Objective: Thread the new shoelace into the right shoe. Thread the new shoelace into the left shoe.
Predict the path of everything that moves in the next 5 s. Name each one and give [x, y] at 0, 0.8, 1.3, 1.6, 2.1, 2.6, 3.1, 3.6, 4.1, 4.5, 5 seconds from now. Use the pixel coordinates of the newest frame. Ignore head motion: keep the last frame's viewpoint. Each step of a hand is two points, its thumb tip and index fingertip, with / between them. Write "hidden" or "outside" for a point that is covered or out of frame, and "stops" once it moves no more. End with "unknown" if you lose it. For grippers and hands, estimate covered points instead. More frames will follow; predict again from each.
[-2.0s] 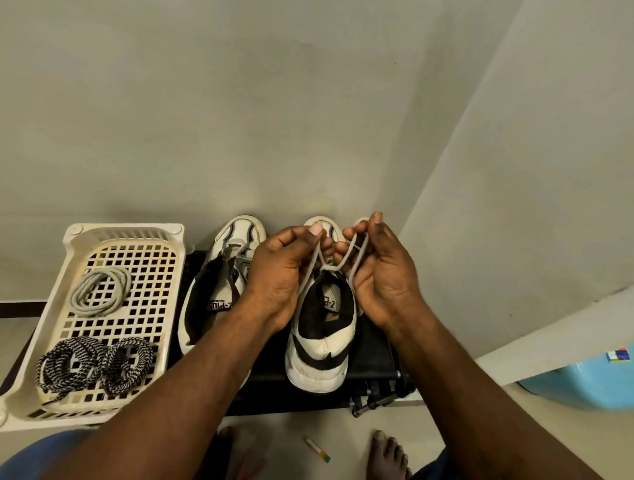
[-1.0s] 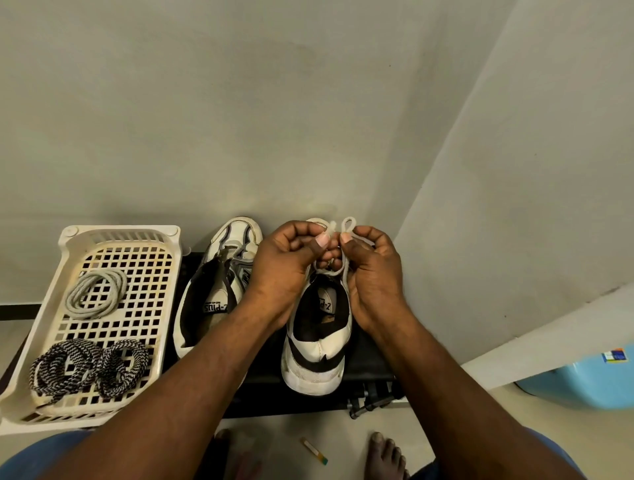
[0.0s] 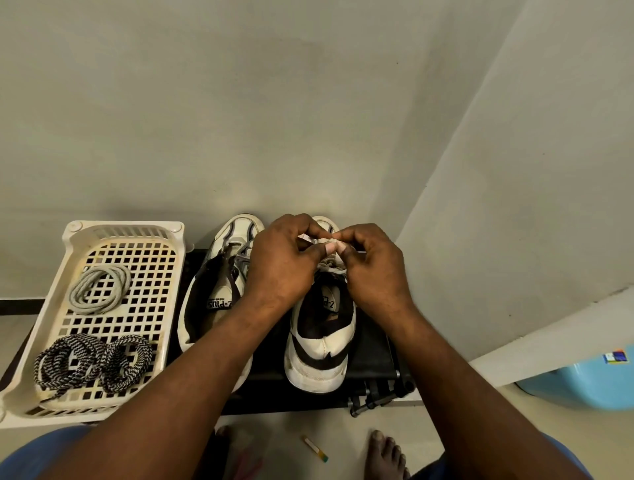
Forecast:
light grey shoelace: [327, 247] [326, 258] [319, 273] [315, 278] [322, 282] [321, 270] [272, 296] stops
light grey shoelace: [99, 288] [99, 288] [99, 288] [99, 288] [99, 288] [99, 288] [99, 288] [112, 282] [124, 277] [193, 242] [259, 242]
left hand: [334, 243]/[327, 238] [309, 247]/[299, 255] [292, 252]/[290, 246] [318, 267]/[317, 266] [321, 283]/[314, 285] [326, 282]/[309, 271] [272, 279]/[282, 274] [115, 290]/[114, 272] [125, 289]/[128, 283] [187, 240]/[192, 238] [225, 227]/[232, 218]
right hand: [340, 243]/[332, 237] [356, 235]/[351, 237] [363, 249]/[357, 255] [326, 273]/[334, 270] [339, 287]/[343, 272] [335, 290]/[341, 263] [283, 273]/[275, 265] [166, 296]/[164, 282] [157, 286]/[158, 271] [197, 248]/[195, 227] [280, 201]/[285, 207]

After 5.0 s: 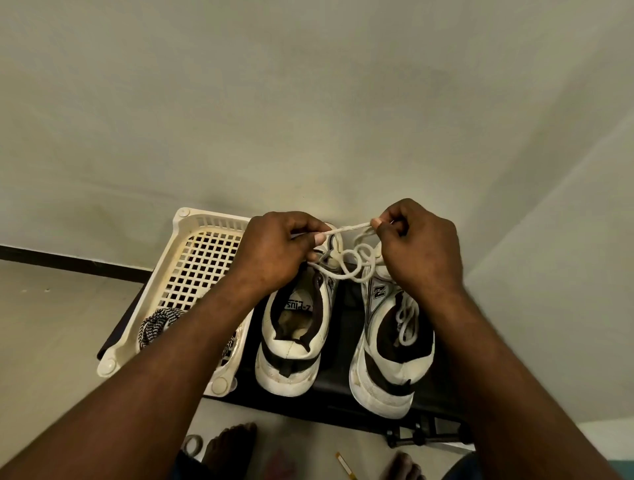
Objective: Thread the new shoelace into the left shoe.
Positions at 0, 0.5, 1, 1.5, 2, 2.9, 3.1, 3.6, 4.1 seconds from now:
light grey shoelace: [351, 255] [352, 287] [364, 288] [357, 297] [354, 296] [348, 306] stops
left hand: [322, 235]/[329, 229] [332, 235]/[329, 231] [329, 252]/[326, 251] [329, 247]/[307, 263] [326, 248]/[309, 251] [319, 253]/[318, 262] [313, 252]/[314, 257] [321, 262]/[330, 263] [323, 261]/[327, 266]
right hand: [378, 219]/[381, 225] [339, 245]/[338, 238] [364, 228]/[363, 234] [351, 248]/[344, 241] [343, 255]/[343, 245] [344, 260]/[340, 259] [346, 259]/[343, 254] [346, 259]/[340, 258] [327, 255]/[329, 244]

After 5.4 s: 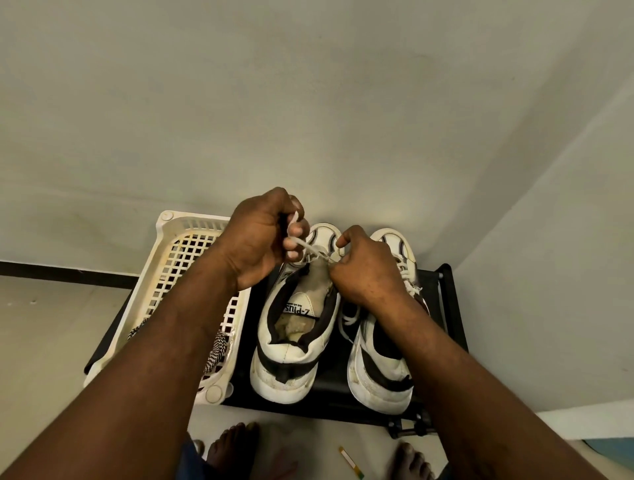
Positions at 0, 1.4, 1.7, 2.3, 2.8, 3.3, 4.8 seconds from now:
light grey shoelace: [315, 250] [333, 258] [295, 242] [343, 268] [355, 251] [334, 268] [335, 255]
left hand: [292, 211]/[294, 224] [327, 254]/[320, 258] [326, 210]/[308, 230] [323, 247]/[318, 250] [316, 242]/[320, 241] [312, 248]/[322, 248] [321, 225]/[316, 225]
right hand: [334, 263]/[337, 244] [328, 259]/[335, 250] [336, 263]/[335, 251] [344, 272]/[341, 260] [378, 203]/[375, 198] [318, 270]/[329, 258] [330, 232]/[330, 228]

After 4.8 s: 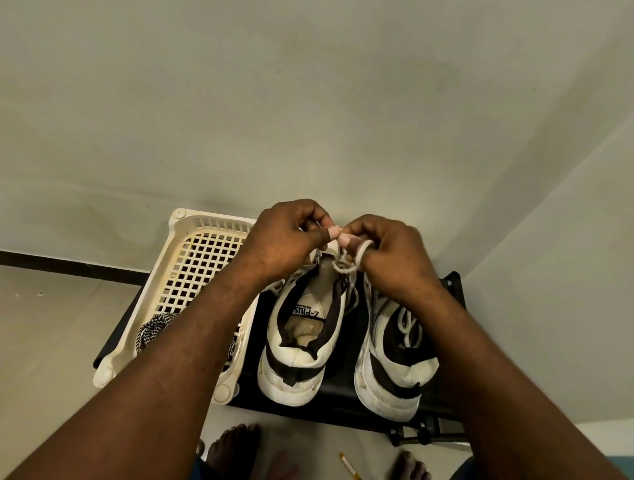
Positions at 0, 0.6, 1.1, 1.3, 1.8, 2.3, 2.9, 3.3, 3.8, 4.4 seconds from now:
light grey shoelace: [349, 259] [354, 258] [349, 266] [357, 276] [352, 260] [348, 249] [348, 259] [333, 258] [329, 259] [324, 261]
left hand: [336, 229]/[330, 229] [337, 232]/[332, 231] [306, 230]/[317, 228] [334, 237]/[334, 236] [334, 241]/[338, 239] [330, 239]/[331, 236] [318, 252]/[316, 249] [316, 250]/[310, 251] [310, 255]/[318, 261] [311, 255]/[321, 261]
right hand: [344, 236]/[344, 232] [362, 238]/[358, 230] [370, 276]/[364, 261] [357, 246]/[358, 225] [347, 258]/[347, 238] [336, 252]/[338, 229] [344, 240]/[342, 238] [332, 250]/[331, 251] [335, 258]/[330, 263] [327, 261]/[326, 265]

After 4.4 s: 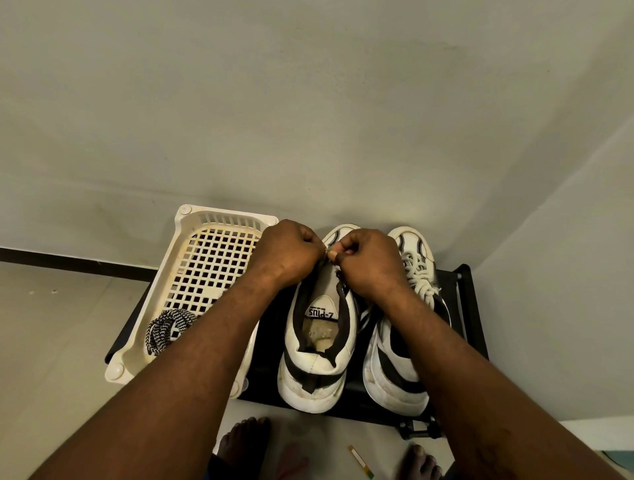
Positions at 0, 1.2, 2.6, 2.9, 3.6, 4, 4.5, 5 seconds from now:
light grey shoelace: [331, 255] [340, 254] [344, 256] [312, 272] [304, 278] [321, 256] [349, 263] [358, 252]
left hand: [317, 249]/[327, 255] [319, 232]/[326, 238] [332, 242]/[328, 252] [318, 246]/[316, 260] [310, 231]/[315, 235] [344, 266]/[326, 263] [318, 246]/[304, 253] [321, 240]/[312, 233]
right hand: [334, 255]/[332, 259] [332, 265]/[336, 244] [338, 270]/[338, 266] [332, 269]/[335, 262] [344, 255]/[342, 237] [364, 272]/[358, 260] [358, 242]/[352, 244] [364, 209]/[348, 224]

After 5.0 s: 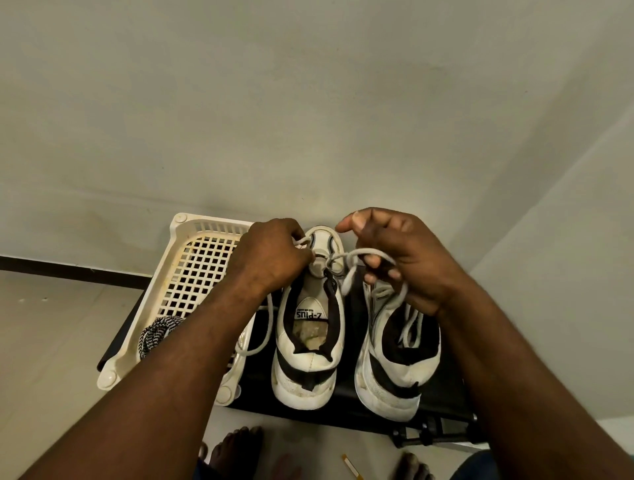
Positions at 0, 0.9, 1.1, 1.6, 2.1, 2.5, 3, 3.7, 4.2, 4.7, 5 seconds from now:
light grey shoelace: [349, 259] [335, 270] [345, 273] [336, 257] [334, 221] outside outside outside outside [361, 281] [349, 291]
white and black sneaker: [311, 320] [293, 318] [289, 320] hidden hidden hidden hidden hidden hidden hidden [307, 320]
left hand: [313, 248]/[305, 241] [309, 257]/[303, 256] [306, 254]/[302, 256] [314, 240]/[302, 248] [318, 136]/[340, 136] unknown
right hand: [353, 218]/[339, 232] [345, 257]/[343, 265] [358, 254]/[350, 255] [354, 245]/[351, 243] [391, 148]/[370, 149] unknown

